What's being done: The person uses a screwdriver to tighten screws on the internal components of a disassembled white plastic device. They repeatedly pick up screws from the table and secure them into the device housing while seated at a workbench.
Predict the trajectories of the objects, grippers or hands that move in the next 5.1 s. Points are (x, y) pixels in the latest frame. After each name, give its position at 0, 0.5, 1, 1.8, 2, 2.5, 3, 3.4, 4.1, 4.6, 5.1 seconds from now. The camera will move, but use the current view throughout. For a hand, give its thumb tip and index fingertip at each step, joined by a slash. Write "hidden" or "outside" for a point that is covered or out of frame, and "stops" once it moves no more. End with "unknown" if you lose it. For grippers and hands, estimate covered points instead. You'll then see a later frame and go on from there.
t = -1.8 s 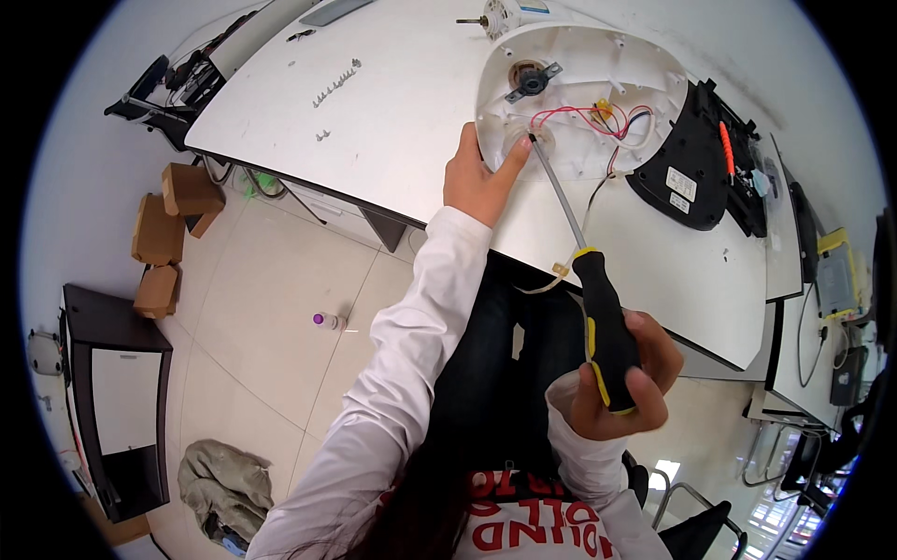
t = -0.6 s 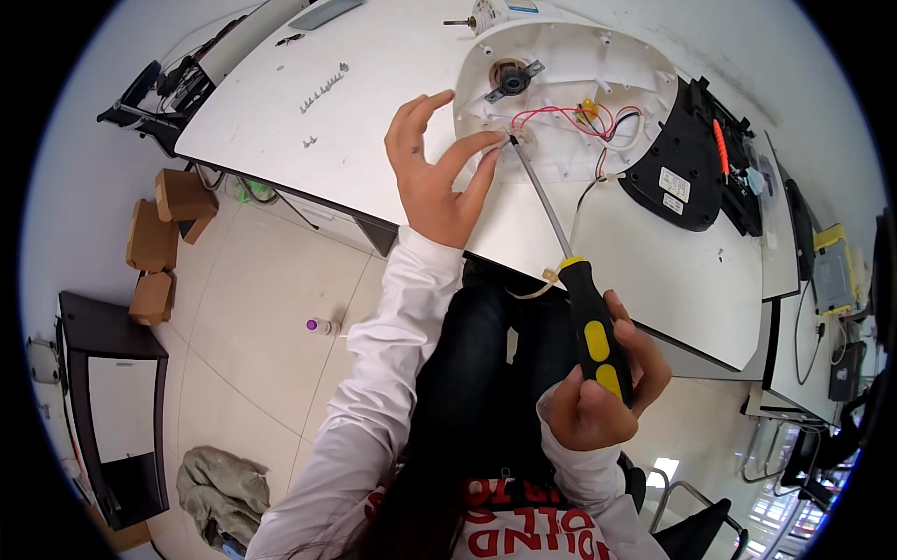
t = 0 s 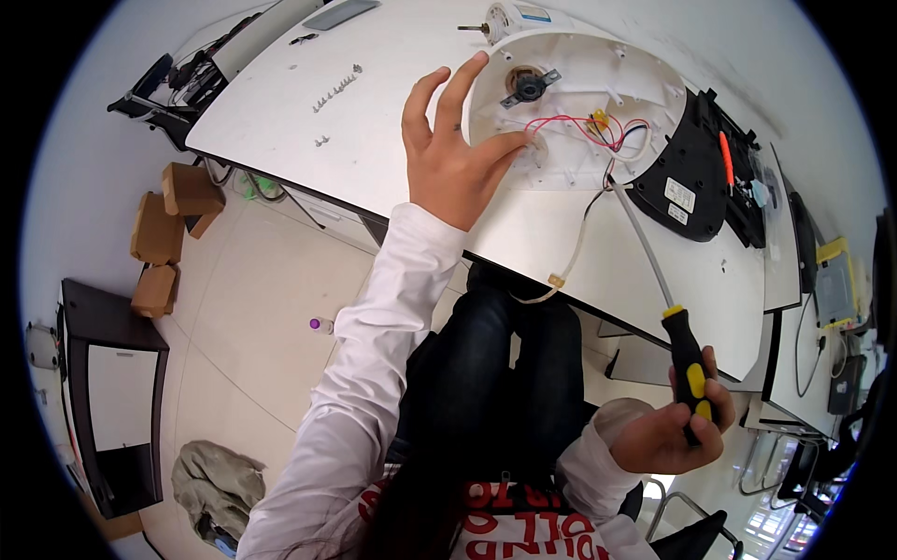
black and yellow screwdriver: (676, 318) (710, 341) (704, 342) (693, 339) (700, 335) (610, 293) (588, 286) (587, 283) (589, 283) (539, 297) (561, 292)
small silver screw: (533, 137) (531, 138) (530, 140) (425, 141) (426, 142) (420, 144) (412, 147) stops
left hand: (511, 149)/(524, 140) (517, 151)/(517, 144) (524, 149)/(518, 144) (421, 148)/(420, 142) (421, 149)/(419, 139) (424, 139)/(413, 109) (506, 175)/(485, 122) stops
right hand: (683, 411)/(701, 408) (731, 405)/(739, 400) (731, 399)/(740, 393) (728, 396)/(732, 391) (729, 406)/(735, 399) (650, 368)/(665, 364) (625, 372)/(641, 371) (626, 365)/(640, 368) (626, 365)/(640, 368) (538, 386)/(554, 402) (565, 378)/(583, 390)

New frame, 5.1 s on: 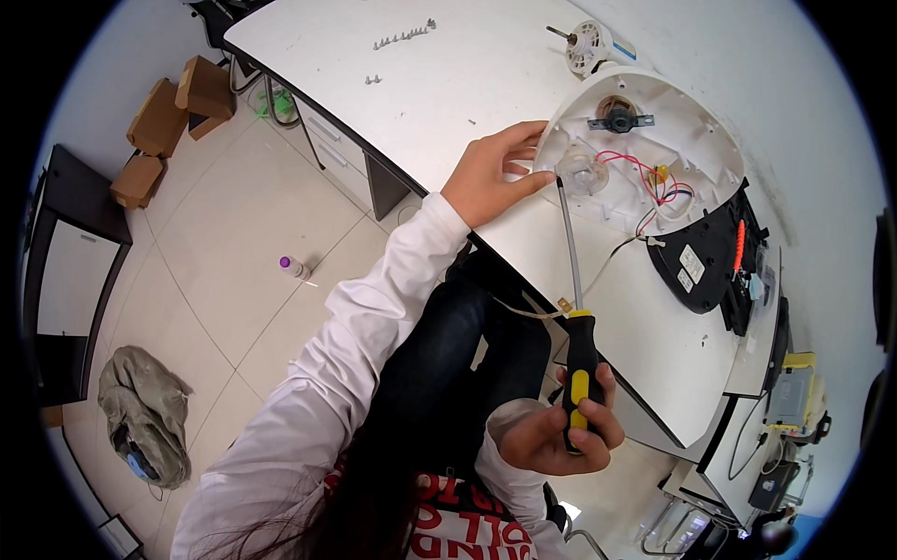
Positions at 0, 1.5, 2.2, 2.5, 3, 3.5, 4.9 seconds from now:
black and yellow screwdriver: (580, 321) (576, 323) (551, 317) (575, 321) (547, 313) (554, 317) (571, 319)
right hand: (560, 403)/(574, 420) (548, 410)/(554, 429) (491, 428)/(485, 447) (544, 423)/(561, 435) (501, 409)/(526, 437) (510, 419)/(530, 425) (538, 404)/(569, 426)

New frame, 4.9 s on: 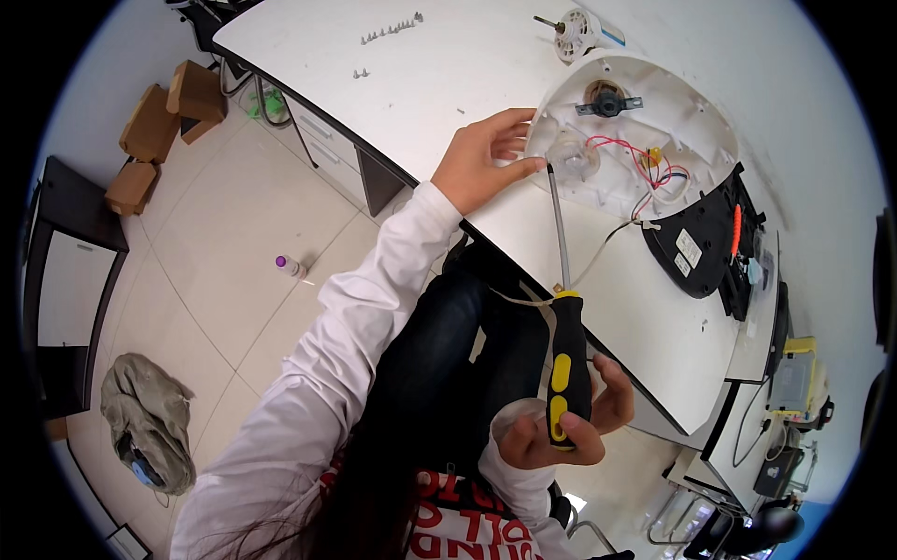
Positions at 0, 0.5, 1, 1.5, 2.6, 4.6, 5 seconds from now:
black and yellow screwdriver: (568, 304) (577, 303) (575, 303) (582, 303) (687, 352) (675, 341) (673, 341)
right hand: (536, 392)/(569, 414) (540, 396)/(588, 414) (544, 395)/(571, 417) (556, 396)/(578, 414) (687, 409)/(698, 399) (682, 400)/(691, 392) (680, 402)/(690, 394)

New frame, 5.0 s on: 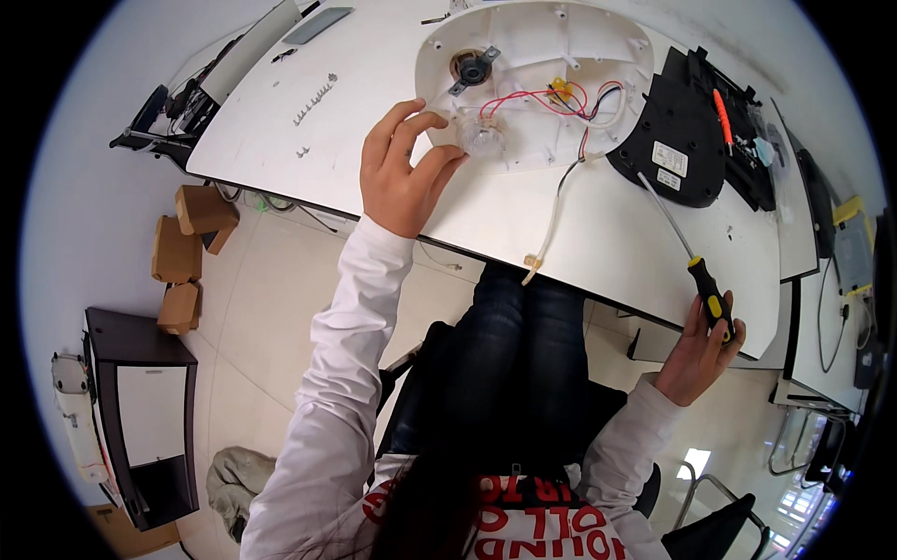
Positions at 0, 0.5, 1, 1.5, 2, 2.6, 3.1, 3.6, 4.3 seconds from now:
black and yellow screwdriver: (697, 265) (693, 268) (700, 258) (726, 231) (711, 224) (714, 226) (706, 221) (704, 227) (698, 221)
small silver screw: hidden hidden hidden hidden hidden hidden (369, 149) (396, 144) hidden
left hand: (454, 158)/(452, 154) (459, 160)/(453, 160) (531, 280)/(523, 241) (531, 346)/(534, 328) (523, 338)/(524, 328) (479, 327)/(487, 320) (367, 163)/(364, 153) (391, 148)/(392, 143) (380, 93)/(371, 90)
right hand: (727, 328)/(736, 315) (728, 327)/(734, 315) (727, 321)/(734, 313) (748, 298)/(756, 296) (720, 284)/(731, 284) (723, 274)/(729, 269) (738, 285)/(739, 275) (738, 287)/(738, 276) (732, 280)/(737, 271)

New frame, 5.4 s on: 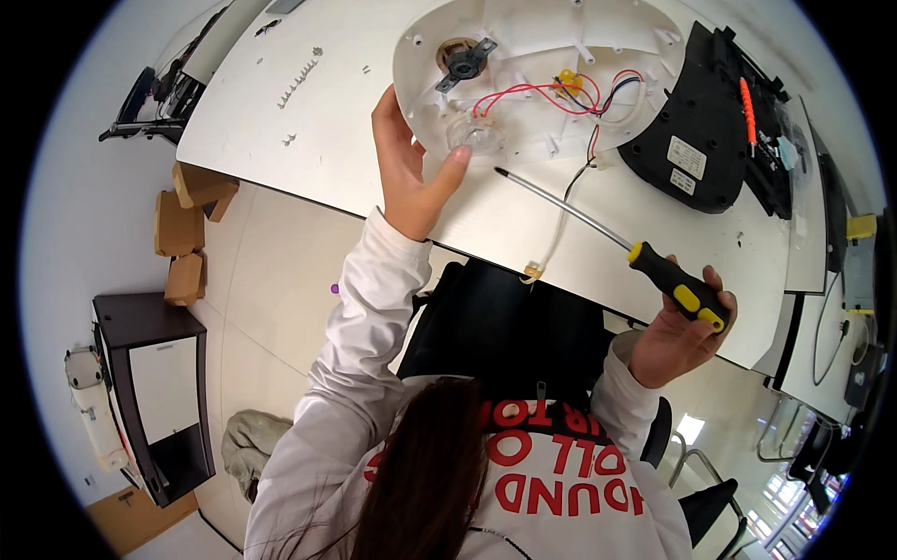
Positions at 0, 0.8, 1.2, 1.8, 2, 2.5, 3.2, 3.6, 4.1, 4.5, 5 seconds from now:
black and yellow screwdriver: (641, 255) (638, 234) (630, 251) (592, 300) (590, 291) (588, 286) (553, 294) (557, 292) (557, 285) (574, 268) (577, 276)
left hand: (469, 150)/(411, 83) (500, 156)/(400, 73) (508, 151)/(409, 70) (498, 153)/(404, 69) (497, 153)/(406, 68) (499, 151)/(408, 68) (499, 151)/(405, 69) (500, 150)/(408, 69) (500, 150)/(406, 69) (503, 143)/(412, 66) (497, 137)/(407, 63)
right hand: (709, 332)/(721, 293) (702, 305)/(713, 275) (684, 349)/(713, 312) (583, 413)/(641, 402) (582, 403)/(638, 393) (580, 397)/(632, 389) (542, 385)/(554, 420) (541, 387)/(566, 402) (541, 394)/(558, 388) (581, 367)/(607, 348) (596, 357)/(587, 351)

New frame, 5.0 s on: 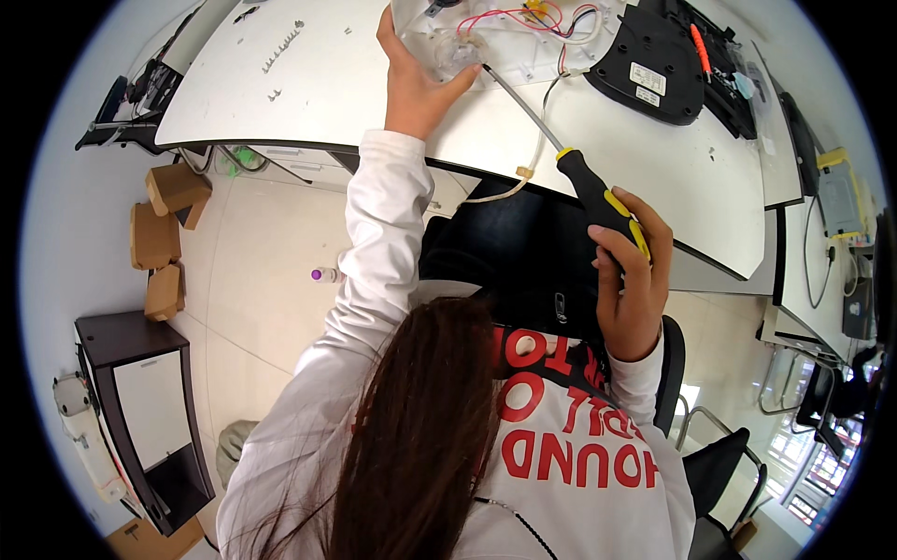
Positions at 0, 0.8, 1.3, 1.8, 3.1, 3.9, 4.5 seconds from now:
black and yellow screwdriver: (569, 160) (564, 158) (558, 160) (555, 166) (537, 172) (608, 169) (652, 170)
small silver screw: (484, 64) (484, 66) (484, 64) (483, 66) (482, 66) (472, 81) (469, 78)
left hand: (476, 68)/(394, 7) (479, 72)/(397, 7) (478, 74)/(393, 9) (477, 78)/(391, 12) (477, 74)/(392, 5) (473, 75)/(481, 70) (474, 76)/(482, 58)
right hand: (602, 247)/(595, 226) (583, 259)/(603, 241) (563, 272)/(576, 254) (570, 270)/(598, 245) (542, 286)/(530, 281) unknown

